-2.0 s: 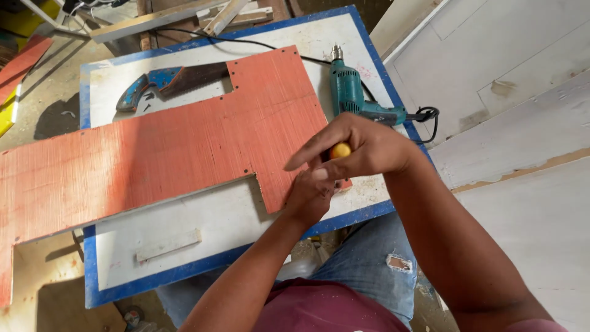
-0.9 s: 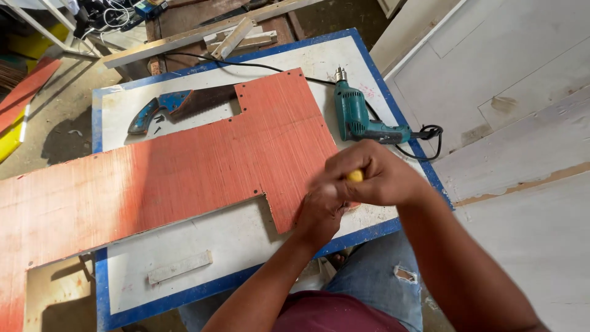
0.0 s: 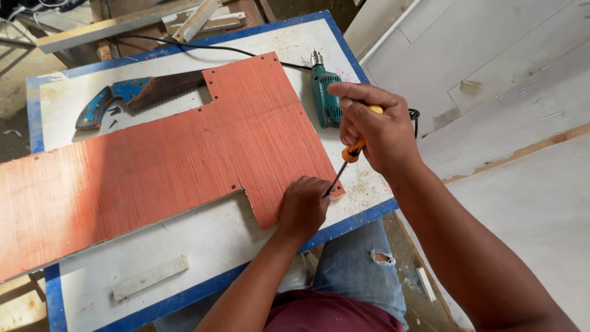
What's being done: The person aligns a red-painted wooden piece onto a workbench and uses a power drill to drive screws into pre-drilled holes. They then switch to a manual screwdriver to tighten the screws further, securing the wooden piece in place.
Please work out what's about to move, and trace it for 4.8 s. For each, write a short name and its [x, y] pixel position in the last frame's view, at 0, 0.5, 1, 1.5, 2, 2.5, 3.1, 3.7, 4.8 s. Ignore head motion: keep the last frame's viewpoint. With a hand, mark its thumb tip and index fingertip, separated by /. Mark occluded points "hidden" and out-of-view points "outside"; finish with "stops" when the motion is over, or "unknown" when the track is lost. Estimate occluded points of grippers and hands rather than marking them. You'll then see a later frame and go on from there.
yellow-orange screwdriver: [353, 151] [359, 152] [334, 155] [344, 173] [348, 169] [339, 161] [331, 174] [338, 165] [353, 165]
left hand: [330, 197]/[329, 192] [330, 196]/[328, 195] [330, 197]/[327, 198] [328, 199]/[329, 197] [331, 198]/[330, 196] [335, 194]/[331, 194] [338, 183]/[337, 176] [334, 198]/[330, 199] [331, 199]/[332, 196]
right hand: [346, 100]/[337, 86] [334, 180]/[305, 163] [315, 157]/[302, 138] [343, 132]/[328, 111] [335, 149]/[319, 133] [315, 181]/[296, 173] [300, 196]/[281, 192] [305, 184]/[292, 179] [324, 167]/[310, 145]

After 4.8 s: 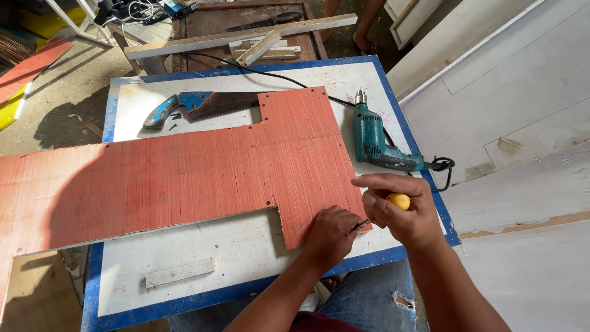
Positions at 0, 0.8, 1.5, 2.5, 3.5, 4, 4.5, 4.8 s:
yellow-orange screwdriver: [395, 203] [384, 212] [382, 219] [384, 214] [383, 213] [384, 213] [389, 219] [384, 209]
right hand: [366, 200]/[357, 177] [381, 193]/[367, 177] [377, 202]/[371, 198] [379, 195]/[367, 189] [385, 179]/[377, 173] [392, 175]/[386, 166] [398, 208]/[383, 198] [377, 191]/[361, 175]

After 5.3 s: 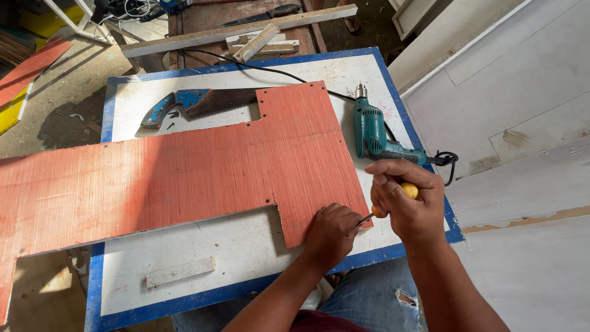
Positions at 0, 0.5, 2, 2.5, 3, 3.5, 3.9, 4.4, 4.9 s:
yellow-orange screwdriver: [381, 208] [382, 210] [409, 210] [403, 207] [406, 208] [404, 204] [413, 200] [416, 203] [402, 200]
left hand: [359, 227]/[359, 225] [359, 227]/[360, 224] [329, 228]/[351, 217] [283, 257]/[273, 233] [301, 249]/[272, 208] [293, 241]/[272, 210] [292, 243]/[275, 209] [289, 243]/[286, 217] [308, 254]/[293, 224]
right hand: [379, 176]/[371, 169] [392, 170]/[385, 165] [392, 186]/[397, 186] [388, 191]/[397, 187] [391, 190]/[399, 189] [384, 186]/[393, 184] [398, 177]/[405, 179] [400, 180]/[406, 181] [383, 180]/[393, 180]

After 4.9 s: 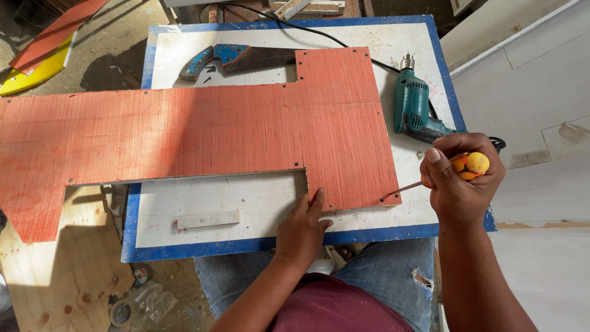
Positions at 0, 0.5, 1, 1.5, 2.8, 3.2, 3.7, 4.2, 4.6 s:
yellow-orange screwdriver: [448, 172] [439, 173] [415, 175] [407, 175] [386, 187] [398, 180] [390, 174] stops
left hand: [331, 222]/[320, 191] [326, 216]/[321, 193] [320, 210]/[318, 187] [319, 213]/[321, 198] [206, 84]/[210, 87] [204, 79]/[209, 72] [333, 201]/[333, 205] [334, 205]/[330, 215] [337, 209]/[334, 216]
right hand: [431, 149]/[441, 151] [421, 151]/[427, 155] [396, 160]/[401, 156] [391, 160]/[396, 160] [357, 179]/[368, 177] [373, 172]/[383, 171] [365, 168]/[373, 166] [366, 167]/[380, 166] [364, 163]/[378, 162]

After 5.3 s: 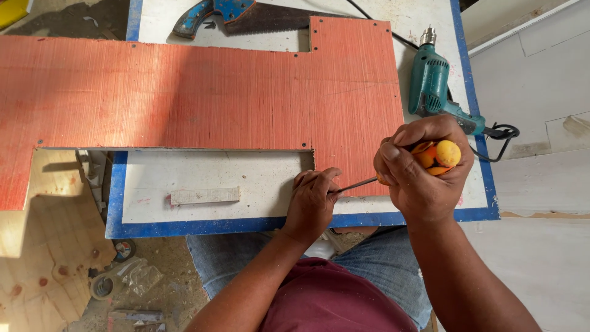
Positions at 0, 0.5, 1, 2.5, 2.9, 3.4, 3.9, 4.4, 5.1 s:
yellow-orange screwdriver: [421, 160] [369, 157] [379, 167] [352, 188] [360, 177] [353, 203] [359, 194] [362, 198] [416, 213]
left hand: [344, 193]/[339, 173] [330, 193]/[336, 174] [327, 196]/[336, 174] [335, 196]/[336, 182] [330, 198]/[342, 187] [329, 196]/[340, 186] [339, 194]/[341, 182] [329, 194]/[331, 195] [333, 193]/[339, 192]
right hand: [387, 146]/[405, 143] [394, 157]/[362, 123] [359, 181]/[365, 138] [341, 213]/[323, 158] [355, 199]/[334, 150] [350, 204]/[316, 173] [351, 194]/[325, 185] [350, 210]/[334, 180] [391, 258]/[378, 251]

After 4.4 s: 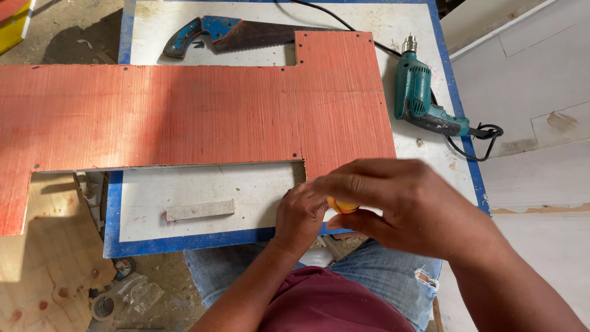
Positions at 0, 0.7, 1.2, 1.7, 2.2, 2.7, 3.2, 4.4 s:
yellow-orange screwdriver: [342, 205] [389, 217] [367, 228] [356, 197] [357, 197] [370, 169] hidden [364, 223]
left hand: [321, 201]/[323, 203] [324, 200]/[329, 199] [319, 204]/[319, 200] [324, 201]/[327, 197] [320, 198]/[324, 207] [323, 200]/[329, 198] [329, 200]/[329, 199] [331, 200]/[331, 192]
right hand: [332, 217]/[314, 190] [366, 261]/[357, 256] [345, 269]/[300, 254] [319, 198]/[295, 198] [331, 200]/[305, 201] [334, 156]/[310, 173] [342, 151]/[319, 180] [334, 235]/[313, 245]

